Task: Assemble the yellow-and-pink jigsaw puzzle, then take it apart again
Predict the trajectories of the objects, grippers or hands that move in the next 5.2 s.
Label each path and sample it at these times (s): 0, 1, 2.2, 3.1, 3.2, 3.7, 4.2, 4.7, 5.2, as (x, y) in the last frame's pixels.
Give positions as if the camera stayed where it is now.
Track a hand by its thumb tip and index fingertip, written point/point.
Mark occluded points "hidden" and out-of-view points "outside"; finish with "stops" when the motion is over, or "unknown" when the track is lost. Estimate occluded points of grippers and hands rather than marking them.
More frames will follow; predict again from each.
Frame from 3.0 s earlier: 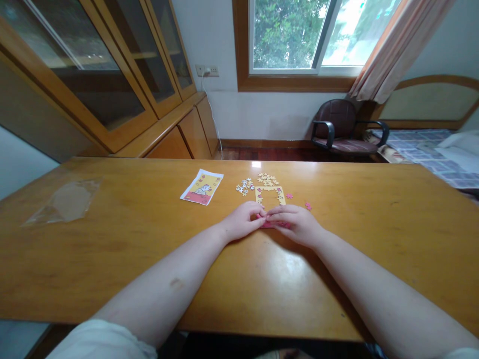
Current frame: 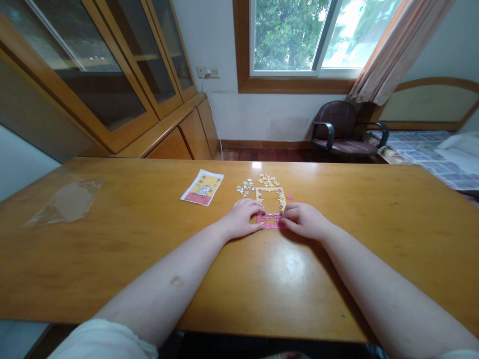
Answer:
pink puzzle piece: (290, 197) (290, 197) (291, 201) (290, 204) (289, 204) (288, 203) (274, 215) (270, 218) (271, 218)
right hand: (282, 220)/(283, 228) (298, 198)/(294, 196) (292, 200)/(293, 201) (293, 208)/(291, 206) (294, 208)/(290, 206) (289, 206)/(286, 203) (279, 216)/(275, 217) (273, 220)/(272, 220) (274, 220)/(272, 220)

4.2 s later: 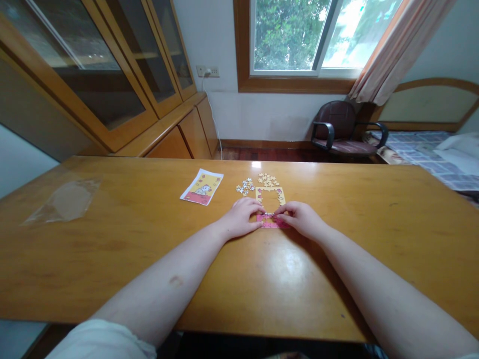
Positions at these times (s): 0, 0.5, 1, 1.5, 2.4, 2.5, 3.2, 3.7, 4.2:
pink puzzle piece: hidden (307, 207) (307, 207) (307, 207) (302, 207) (300, 208) (291, 209) (289, 212) (278, 214)
right hand: (279, 216)/(275, 216) (273, 220)/(271, 220) (274, 219)/(271, 219) (277, 220)/(274, 225) (304, 209)/(304, 211) (302, 210)/(301, 211) (294, 212)/(292, 210) (294, 216)/(291, 216) (281, 217)/(277, 216)

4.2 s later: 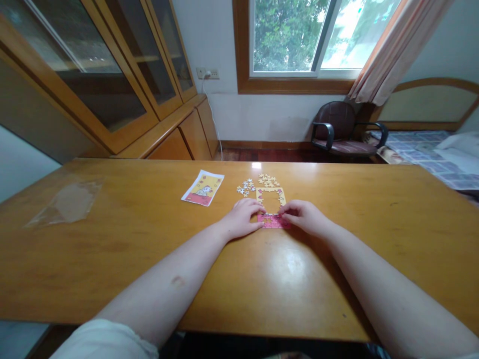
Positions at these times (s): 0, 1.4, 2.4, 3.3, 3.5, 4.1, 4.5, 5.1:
pink puzzle piece: (279, 214) (273, 220) (269, 221) (269, 220) (269, 220) hidden hidden hidden
left hand: (263, 224)/(266, 215) (263, 224)/(266, 214) (265, 225)/(266, 214) (265, 224)/(267, 224) (264, 223)/(267, 225) (262, 220)/(266, 211) (258, 213)/(262, 207) (256, 210)/(259, 206)
right hand: (282, 217)/(278, 216) (278, 222)/(273, 226) (272, 224)/(269, 227) (271, 225)/(268, 226) (271, 224)/(268, 227) (280, 210)/(280, 205) stops

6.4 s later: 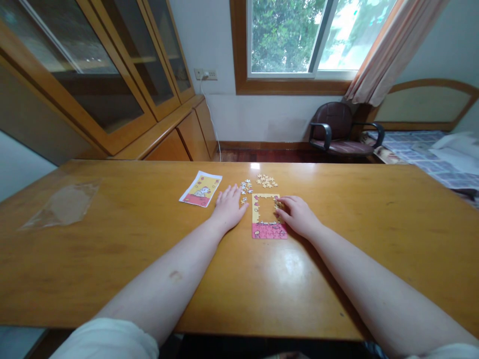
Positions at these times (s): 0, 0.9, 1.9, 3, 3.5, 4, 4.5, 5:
bunch of white-and-yellow puzzle pieces: (245, 189) (246, 189) (250, 190) (246, 196) (244, 200) stops
left hand: (246, 203)/(242, 188) (249, 199)/(251, 186) (249, 197)/(252, 189) (257, 222)/(257, 201) (244, 207)/(246, 197) (227, 203)/(228, 206) (237, 212)/(233, 208) (239, 215)/(237, 205)
right hand: (277, 210)/(276, 202) (277, 210)/(276, 202) (273, 219)/(271, 204) (275, 213)/(279, 197) (276, 211)/(277, 200) (271, 225)/(272, 201) (269, 227)/(271, 198) unknown

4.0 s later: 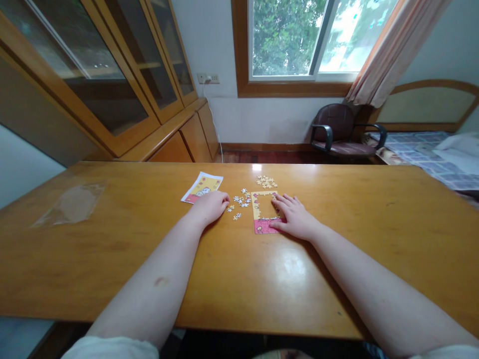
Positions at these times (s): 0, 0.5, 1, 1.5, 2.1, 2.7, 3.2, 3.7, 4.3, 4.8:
left hand: (227, 203)/(229, 205) (236, 211)/(233, 207) (239, 214)/(237, 205) (232, 200)/(233, 201) (236, 199)/(238, 201) (244, 206)/(248, 202) (235, 198)/(236, 195) (229, 196)/(235, 197) (234, 199)/(238, 198) (233, 199)/(235, 197)

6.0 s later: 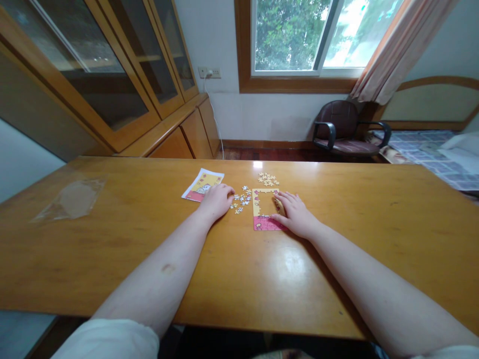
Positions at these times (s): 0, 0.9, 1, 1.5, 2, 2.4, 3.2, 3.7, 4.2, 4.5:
white patterned puzzle piece: hidden (233, 198) (233, 198) (237, 197) (263, 220) (262, 218) (265, 213) stops
left hand: (232, 196)/(236, 194) (233, 199)/(233, 199) (233, 199)/(234, 198) (237, 198)/(238, 200) (262, 219)/(262, 222) (260, 221)/(261, 208) (262, 227)/(262, 210) stops

